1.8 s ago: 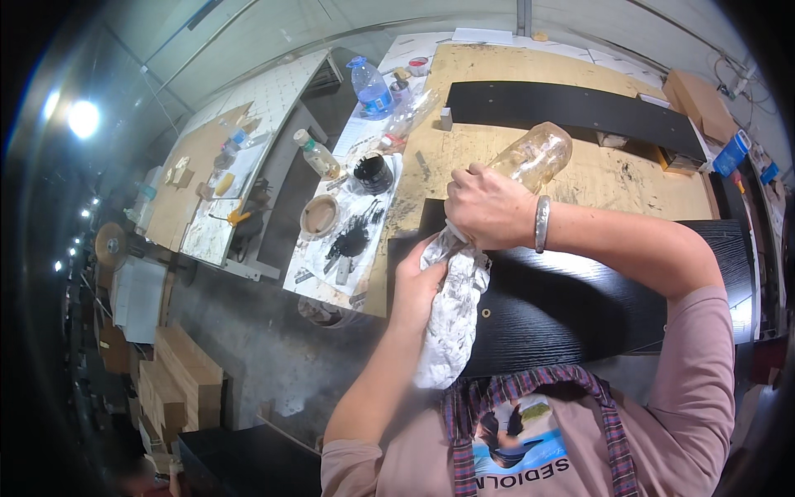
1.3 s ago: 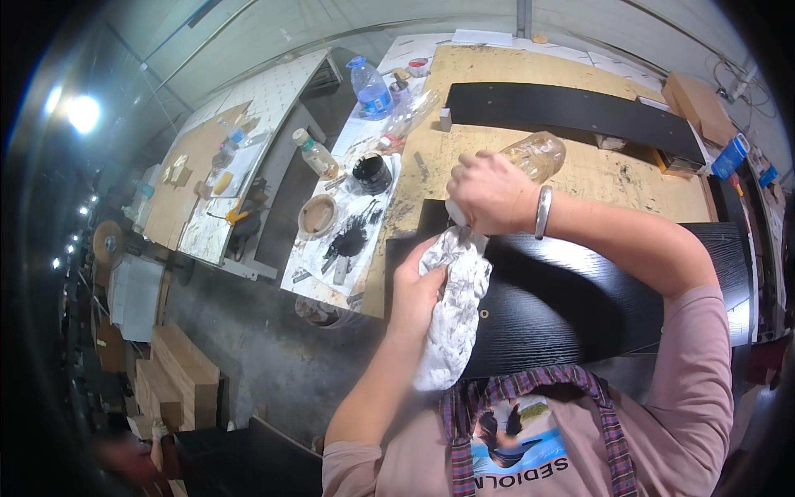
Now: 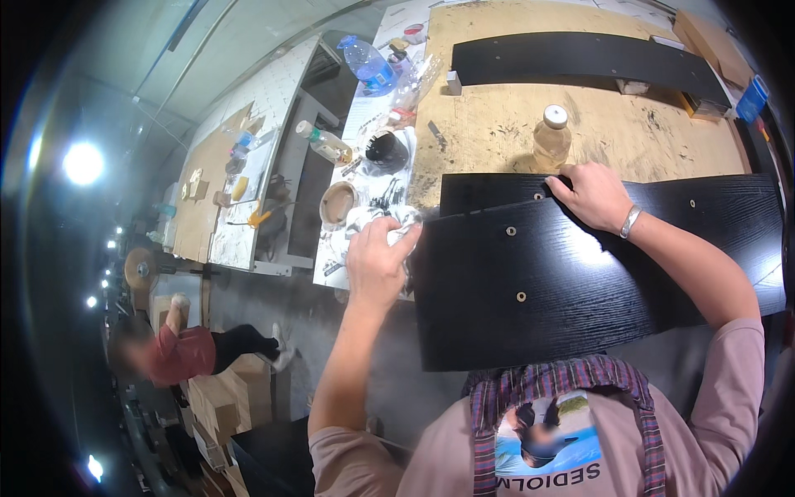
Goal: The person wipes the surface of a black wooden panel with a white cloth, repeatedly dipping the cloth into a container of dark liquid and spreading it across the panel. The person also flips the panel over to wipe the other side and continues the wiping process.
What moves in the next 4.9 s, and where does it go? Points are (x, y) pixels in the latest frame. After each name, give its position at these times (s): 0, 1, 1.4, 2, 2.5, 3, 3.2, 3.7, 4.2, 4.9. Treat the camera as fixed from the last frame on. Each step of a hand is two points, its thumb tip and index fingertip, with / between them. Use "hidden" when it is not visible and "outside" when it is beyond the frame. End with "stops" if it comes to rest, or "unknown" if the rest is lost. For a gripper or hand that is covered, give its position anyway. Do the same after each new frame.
stained white cloth: (383, 230) (385, 242) (393, 227) (397, 212) (398, 230) (418, 220) (415, 224) (431, 224) (444, 217) (417, 229)
left hand: (394, 249)/(420, 229) (382, 233)/(389, 202) (397, 252)/(420, 233) (398, 237)/(420, 219) (451, 235)/(471, 218) (485, 222)/(501, 205) (492, 218)/(510, 199) (508, 223)/(529, 205) (529, 225)/(549, 207) (452, 241)/(478, 222)
right hand: (550, 180)/(573, 192) (553, 179)/(574, 189) (553, 180)/(574, 189) (554, 181)/(575, 191) (554, 181)/(573, 190) (548, 179)/(571, 193) (546, 180)/(568, 192) (563, 167)/(569, 177) (570, 176)/(568, 177) (568, 174)/(567, 178)

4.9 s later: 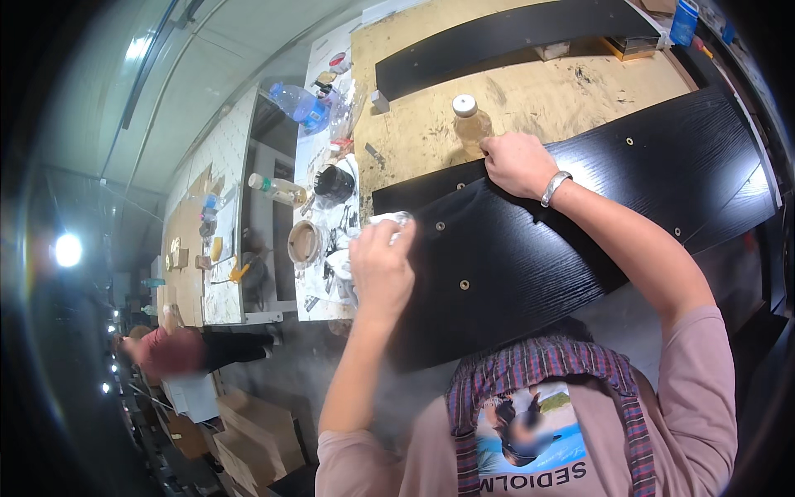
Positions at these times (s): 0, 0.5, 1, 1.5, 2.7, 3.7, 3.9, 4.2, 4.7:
stained white cloth: (360, 248) (366, 260) (331, 264) (321, 310) (359, 318) (397, 302) (404, 298) (412, 298) (411, 292)
white-capped bottle of amber liquid: (472, 128) (472, 128) (472, 128) (472, 128) (472, 128) (465, 122) (425, 143) (413, 144) (420, 124)
left hand: (396, 251)/(414, 227) (407, 260)/(426, 233) (295, 241)/(302, 217) (273, 310)/(269, 297) (363, 331)/(327, 304) (372, 280)/(356, 247) (371, 269)/(352, 234) (379, 261)/(359, 222) (383, 267)/(368, 224)
right hand: (493, 155)/(495, 160) (495, 155)/(496, 158) (415, 221)/(409, 207) (328, 270)/(337, 279) (334, 299)/(331, 305) (436, 127)/(445, 114) (400, 169)/(396, 153) (384, 217)/(386, 208) (385, 192)/(388, 184)

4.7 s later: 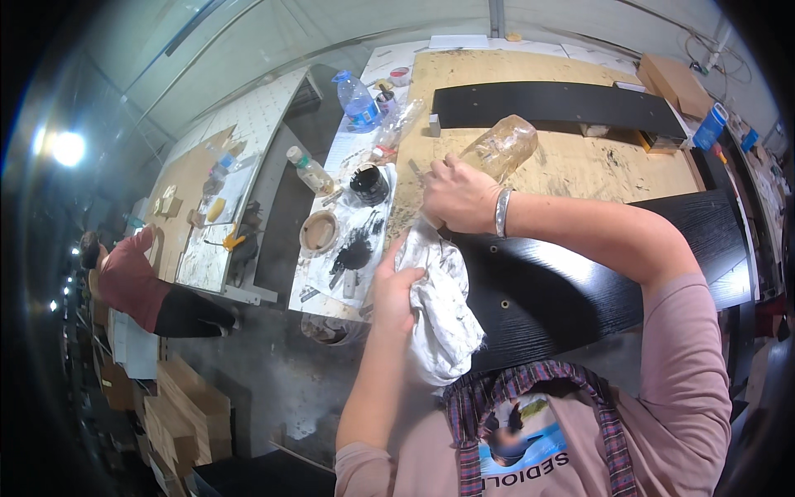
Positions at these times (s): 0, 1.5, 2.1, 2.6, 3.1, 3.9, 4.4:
stained white cloth: (440, 304) (454, 290) (434, 282) (425, 296) (429, 271) (467, 257) (397, 256)
white-capped bottle of amber liquid: (489, 158) (505, 171) stops
left hand: (422, 273)/(413, 231) (527, 267)/(516, 217) (506, 264)/(496, 215) (456, 272)/(451, 235) (521, 245)/(515, 210) (554, 237)/(566, 217) (451, 237)/(461, 218)
right hand: (442, 206)/(445, 200) (543, 203)/(556, 220) (542, 193)/(558, 213) (542, 194)/(560, 212) (542, 192)/(556, 208) (552, 168)/(556, 195) (547, 171)/(561, 201)

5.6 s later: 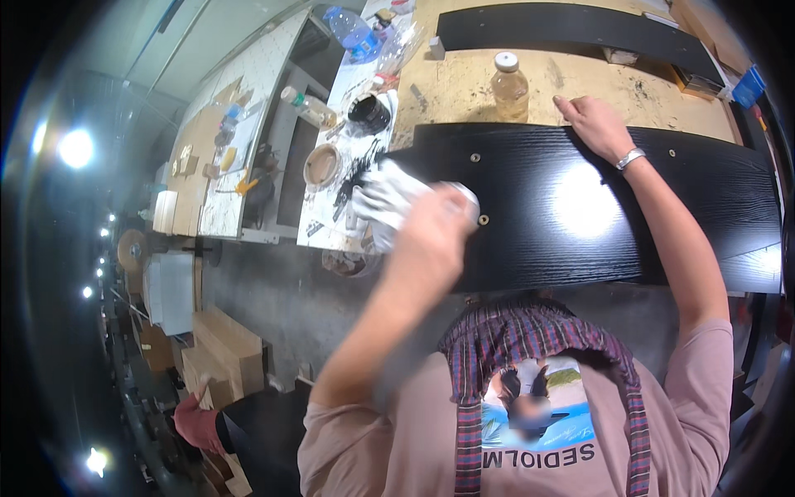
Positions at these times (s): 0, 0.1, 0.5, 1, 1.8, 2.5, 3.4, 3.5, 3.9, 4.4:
stained white cloth: (400, 205) (410, 239) (374, 315) (391, 281) (386, 268) (385, 264) (380, 258) (382, 239) (374, 260) (372, 264)
left hand: (456, 222)/(461, 206) (467, 286)/(480, 269) (412, 306)/(424, 292) (408, 286)/(394, 273) (387, 285)/(395, 263) (390, 219)/(401, 205) (379, 272)/(390, 259) (381, 238)/(390, 225) (368, 211)/(379, 195) (398, 311)/(413, 294)

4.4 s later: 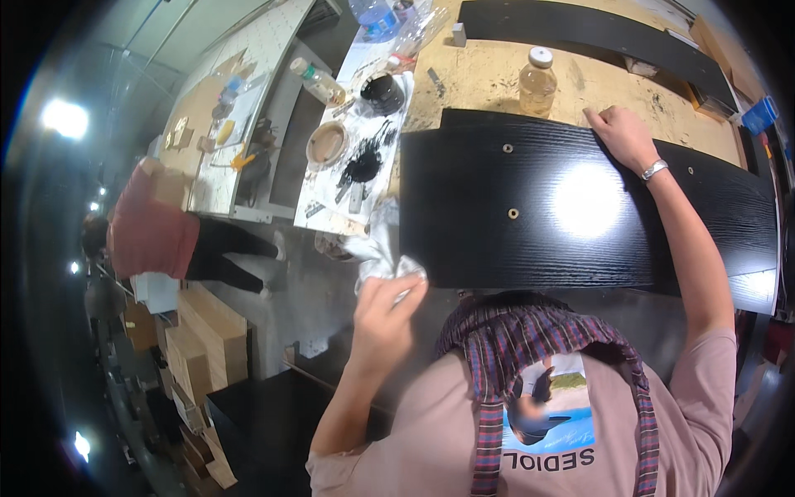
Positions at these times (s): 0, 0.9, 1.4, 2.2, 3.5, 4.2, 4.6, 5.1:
stained white cloth: (385, 252) (402, 262) (412, 265) (439, 287) (424, 264) (448, 283) (373, 235) (400, 161)
left hand: (410, 305)/(429, 288) (474, 268)/(466, 259) (480, 278)/(477, 263) (502, 310)/(523, 288) (478, 277)/(477, 247) (523, 293)/(549, 270) (374, 223)/(377, 202) (404, 170)/(414, 154)

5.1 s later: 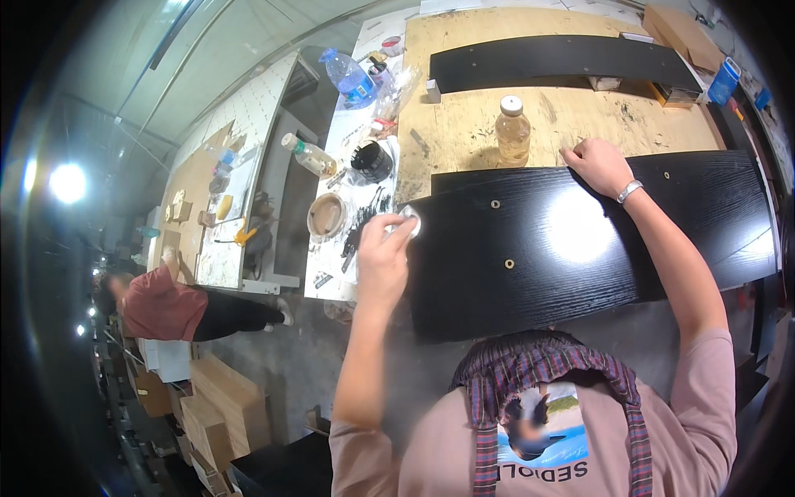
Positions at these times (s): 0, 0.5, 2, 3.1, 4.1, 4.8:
stained white cloth: (400, 230) (395, 230) (432, 266) (473, 234) (732, 201) (765, 226)
black wooden panel: (590, 242) (589, 245) (607, 235) (663, 217) (712, 191) (736, 200)
left hand: (405, 238)/(412, 222) (408, 224)/(422, 210) (490, 197)/(495, 182) (558, 207)/(566, 176) (749, 238)/(753, 232) (770, 237)/(773, 238)
right hand: (565, 150)/(584, 170) (566, 154)/(584, 171) (556, 159)/(562, 171) (683, 173)/(687, 157) (728, 159)/(728, 163) (731, 159)/(731, 159)

